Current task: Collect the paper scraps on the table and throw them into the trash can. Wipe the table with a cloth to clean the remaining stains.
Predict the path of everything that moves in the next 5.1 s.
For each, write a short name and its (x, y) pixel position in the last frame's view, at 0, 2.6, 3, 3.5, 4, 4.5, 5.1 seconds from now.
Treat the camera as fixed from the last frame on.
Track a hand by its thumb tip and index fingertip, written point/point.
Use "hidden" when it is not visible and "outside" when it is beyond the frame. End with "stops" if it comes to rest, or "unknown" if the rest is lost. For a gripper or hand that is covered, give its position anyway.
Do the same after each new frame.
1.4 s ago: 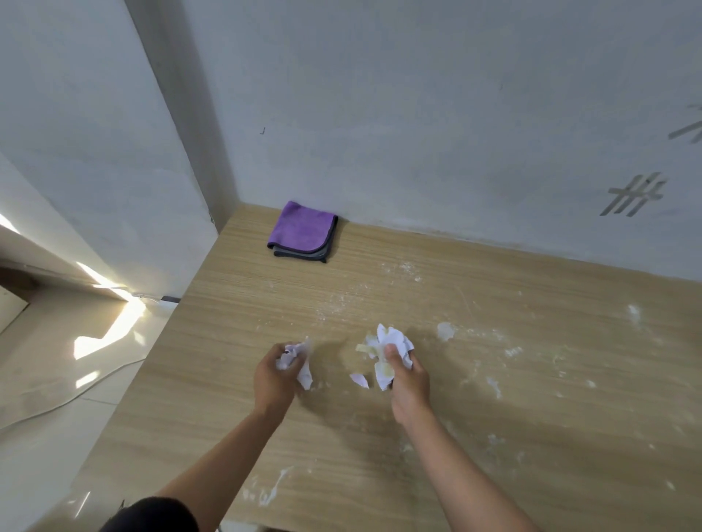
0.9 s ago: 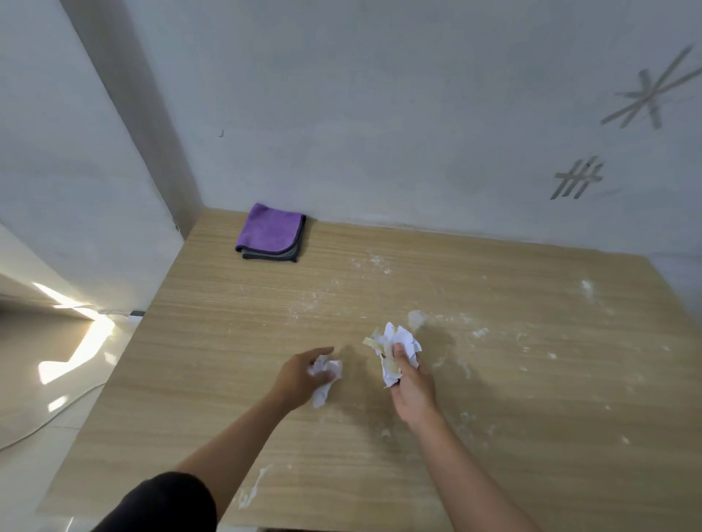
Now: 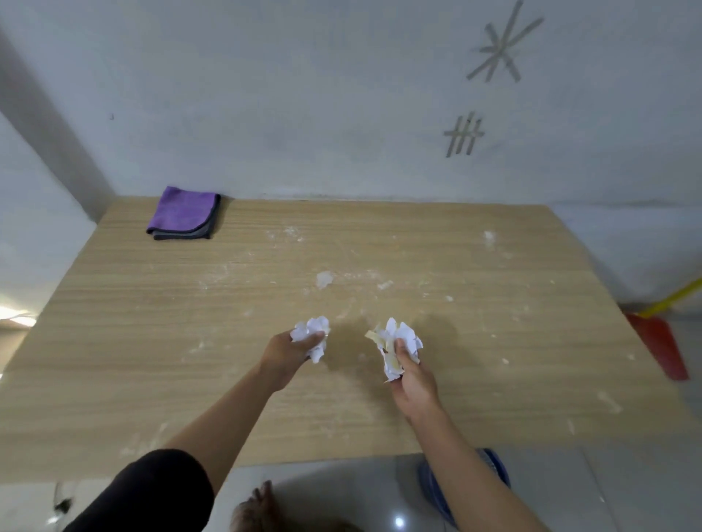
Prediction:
right hand: (399, 344)/(391, 337) (579, 500)/(574, 488) (616, 490)/(607, 475) (495, 376)/(489, 355) (315, 330)/(320, 307) (230, 266)/(231, 236) (217, 221)/(229, 214)

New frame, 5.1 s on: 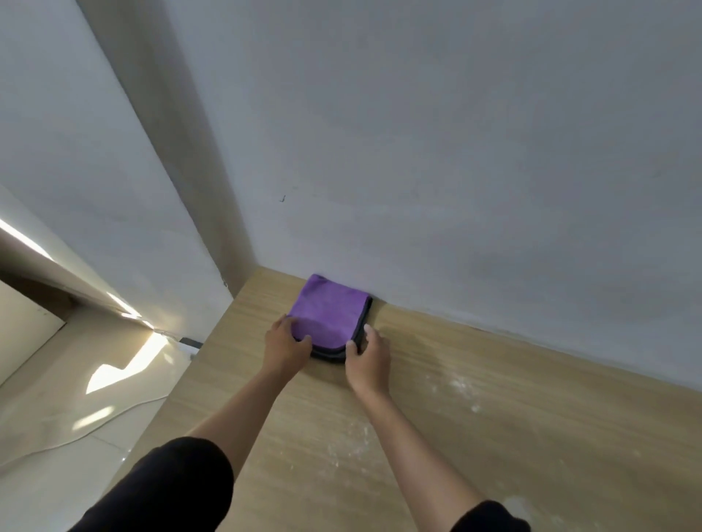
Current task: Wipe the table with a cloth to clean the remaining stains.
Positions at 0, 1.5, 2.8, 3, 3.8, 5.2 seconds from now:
purple cloth with dark edge: (330, 316) (221, 476) (163, 498) (199, 428) (305, 310) (254, 498)
left hand: (307, 339)/(297, 321) (67, 531)/(82, 505) (75, 524)/(93, 510) (128, 487)/(122, 451) (253, 384)/(217, 335) outside/(161, 475)
right hand: (351, 342)/(366, 328) (176, 498)/(191, 448) outside/(117, 493) (157, 449)/(159, 412) (273, 302)/(285, 283) (199, 510)/(224, 463)

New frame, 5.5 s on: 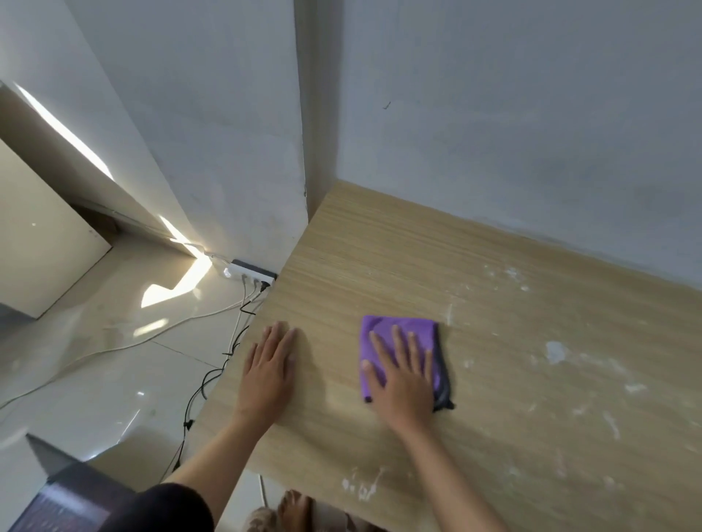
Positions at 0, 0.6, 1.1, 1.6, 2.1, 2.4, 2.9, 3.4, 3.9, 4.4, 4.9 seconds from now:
purple cloth with dark edge: (404, 361) (344, 446) (446, 429) (506, 386) (457, 297) (489, 276) (516, 256) (470, 239) (492, 271) (614, 353) (606, 405)
left hand: (291, 356)/(290, 326) (281, 425)/(272, 392) (356, 428)/(353, 391) (391, 381)/(383, 352) (383, 307)/(374, 284) (396, 276)/(393, 255) (404, 235)/(399, 217) (409, 244)/(406, 225) (450, 290)/(440, 267) (468, 347)/(456, 315) (479, 395)/(464, 355)
right hand: (370, 362)/(378, 335) (316, 470)/(307, 432) (407, 455)/(411, 406) (472, 383)/(470, 356) (430, 304)/(428, 285) (457, 270)/(461, 253) (493, 243)/(505, 231) (443, 237)/(449, 222) (469, 269)/(463, 259) (598, 329)/(593, 323) (581, 390)/(569, 375)

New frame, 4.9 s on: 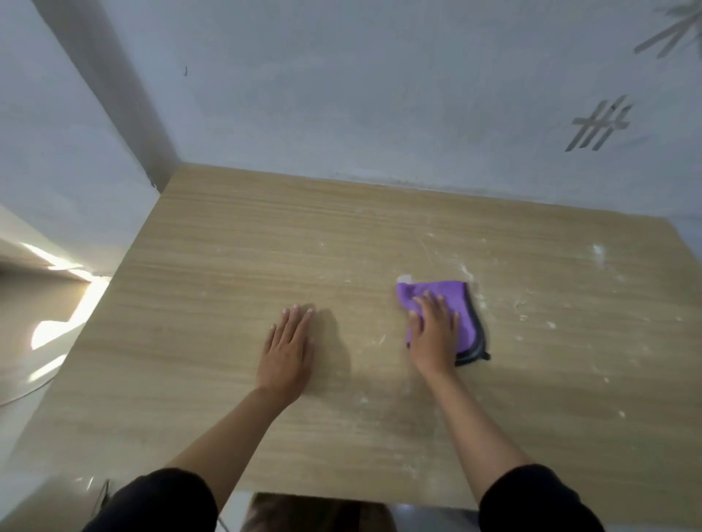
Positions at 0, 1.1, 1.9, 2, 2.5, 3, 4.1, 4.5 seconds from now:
purple cloth with dark edge: (442, 319) (399, 378) (330, 419) (373, 423) (343, 393) (354, 317) (425, 277) (395, 204)
left hand: (311, 339)/(308, 307) (427, 421)/(411, 373) (353, 456)/(350, 418) (393, 458)/(386, 429) (376, 426)/(360, 393) (352, 338)/(350, 314) (421, 291)/(408, 273) (390, 218)/(384, 210)
right hand: (416, 312)/(416, 302) (457, 418)/(445, 396) (441, 413)/(435, 391) (441, 410)/(436, 391) (463, 409)/(454, 389) (526, 385)/(517, 368) (500, 311)/(494, 300) (505, 291)/(497, 282)

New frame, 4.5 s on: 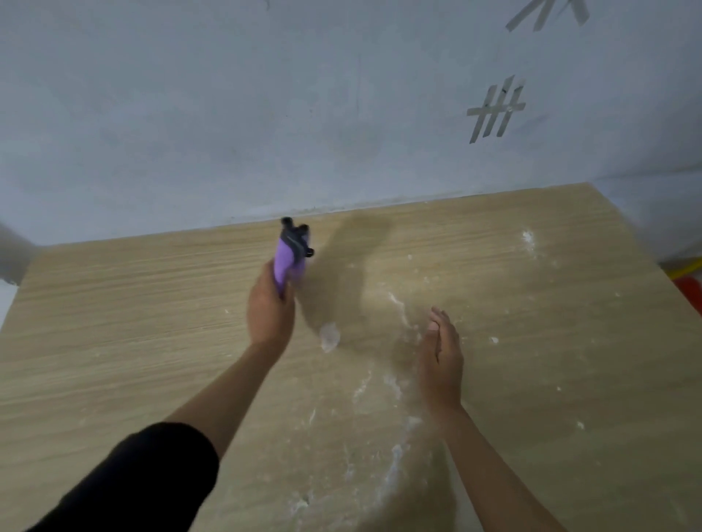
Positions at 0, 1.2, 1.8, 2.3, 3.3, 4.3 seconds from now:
purple cloth with dark edge: (292, 253) (335, 221) (325, 237) (415, 302) (483, 416) (464, 475)
left hand: (288, 273)/(281, 262) (355, 231)/(342, 213) (333, 247)/(326, 230) (416, 312)/(413, 290) (454, 446)/(454, 394) outside/(244, 491)
right hand: (434, 327)/(426, 312) (438, 285)/(431, 273) (464, 307)/(460, 295) (454, 347)/(457, 324) (471, 414)/(475, 379) (435, 485)/(437, 461)

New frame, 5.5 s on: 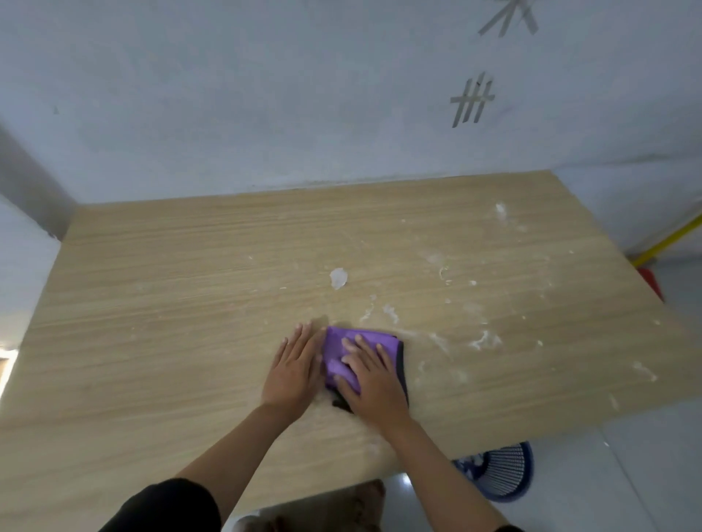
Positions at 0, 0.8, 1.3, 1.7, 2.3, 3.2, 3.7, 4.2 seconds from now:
purple cloth with dark edge: (364, 364) (380, 251) (483, 279) (447, 291) (431, 344) (511, 346) (490, 295) (617, 407)
left hand: (319, 356)/(320, 324) (354, 267)/(344, 249) (376, 270)/(371, 245) (396, 306)/(386, 279) (406, 364)/(392, 333) (443, 354)/(435, 318) (437, 311)/(432, 284) (435, 347)/(429, 316)
right hand: (339, 372)/(343, 362) (358, 250)/(357, 234) (466, 263)/(473, 260) (423, 285)/(429, 271) (405, 343)/(409, 323) (497, 339)/(499, 331) (464, 287)/(472, 267) (601, 385)/(624, 386)

